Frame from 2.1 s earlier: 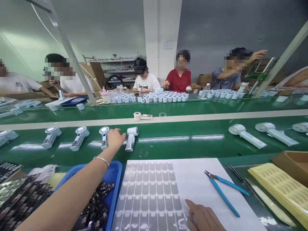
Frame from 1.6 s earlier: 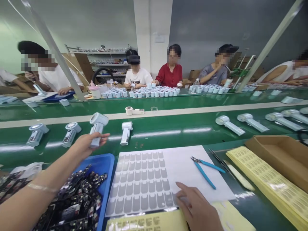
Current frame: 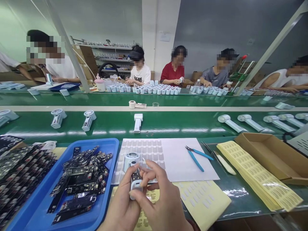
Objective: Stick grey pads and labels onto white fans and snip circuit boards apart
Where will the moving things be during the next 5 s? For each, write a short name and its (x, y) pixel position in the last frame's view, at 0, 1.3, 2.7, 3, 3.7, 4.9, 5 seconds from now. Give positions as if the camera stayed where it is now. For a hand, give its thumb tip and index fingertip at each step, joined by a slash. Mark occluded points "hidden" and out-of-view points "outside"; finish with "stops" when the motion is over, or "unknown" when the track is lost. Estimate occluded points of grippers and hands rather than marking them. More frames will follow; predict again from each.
white handheld fan: (133, 173) (139, 174) (130, 118) stops
white handheld fan: (89, 120) (89, 120) (103, 116) (101, 114) (128, 168) (135, 178) (134, 178)
left hand: (140, 165)/(136, 168) (135, 166)/(139, 164) (109, 117)/(105, 116) (107, 117)/(108, 117) (133, 160)/(135, 159) (136, 169)/(138, 168) (138, 170)/(139, 169)
right hand: (136, 191)/(143, 161) (146, 190)/(147, 195) (162, 143)/(158, 137) (161, 144)/(160, 133) (142, 186)/(144, 160) (138, 190)/(153, 154) (151, 180)/(158, 157)

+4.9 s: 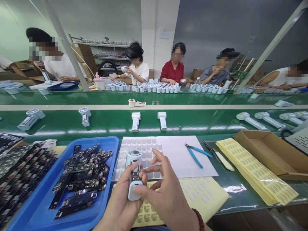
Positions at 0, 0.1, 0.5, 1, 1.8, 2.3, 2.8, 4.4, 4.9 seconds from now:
white handheld fan: (134, 175) (134, 174) (139, 182) (143, 178) (135, 144) (139, 132) (144, 120) stops
white handheld fan: (85, 116) (85, 116) (85, 116) (85, 116) (85, 116) (85, 116) (103, 107) (126, 168) (127, 168)
left hand: (136, 166)/(138, 165) (137, 167)/(139, 167) (151, 184)/(148, 182) (140, 167)/(147, 170) (141, 154)/(140, 144) unknown
right hand: (138, 186)/(152, 151) (150, 177)/(157, 154) (167, 203)/(162, 206) (151, 198)/(154, 199) (158, 151)/(156, 151) (165, 149)/(158, 144) (163, 148)/(159, 142) (133, 181)/(140, 166) (134, 182)/(140, 166)

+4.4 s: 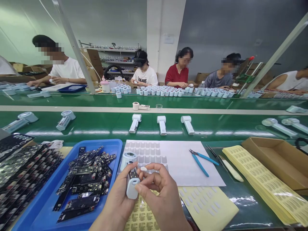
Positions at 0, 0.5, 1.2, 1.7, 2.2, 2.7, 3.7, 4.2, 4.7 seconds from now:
white handheld fan: (131, 174) (131, 174) (132, 175) (133, 183) (136, 194) (141, 186) (134, 145) (140, 135) (146, 123)
white handheld fan: (65, 119) (65, 119) (65, 119) (65, 119) (65, 119) (65, 119) (65, 119) (65, 119) (99, 108)
right hand: (137, 187)/(143, 171) (138, 188)/(144, 171) (137, 190)/(143, 171) (164, 178)/(164, 176) (170, 221)/(167, 225) (150, 204)/(153, 208) (165, 161)/(162, 154) (169, 162)/(164, 153) unknown

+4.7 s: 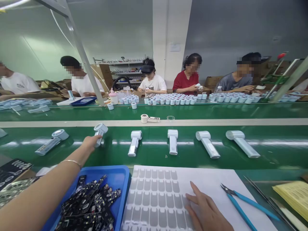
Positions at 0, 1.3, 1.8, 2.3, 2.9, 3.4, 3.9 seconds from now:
white handheld fan: (100, 133) hidden hidden outside outside outside outside
left hand: (106, 131)/(106, 131) (154, 229)/outside (155, 228)/outside outside outside (147, 223)/(154, 215) (161, 210)/(161, 197)

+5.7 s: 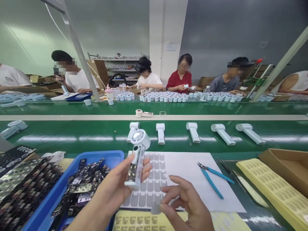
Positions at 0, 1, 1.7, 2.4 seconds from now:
white handheld fan: (137, 157) (129, 203) (133, 208) (136, 215)
grey adhesive pad: (156, 207) (132, 222) hidden hidden
left hand: (135, 156)/(141, 156) (137, 183)/(136, 183) (141, 200)/(143, 192) (151, 209)/(149, 205)
right hand: (162, 198)/(165, 180) (136, 218)/(144, 189) (164, 207)/(164, 197) (163, 221)/outside

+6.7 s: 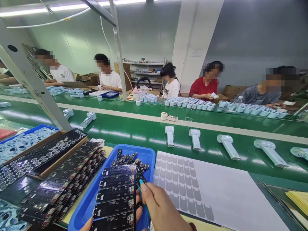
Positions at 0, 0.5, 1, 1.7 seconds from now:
right hand: (141, 182)/(139, 199) (140, 179)/(142, 201) (135, 166)/(143, 186) (138, 169)/(144, 191)

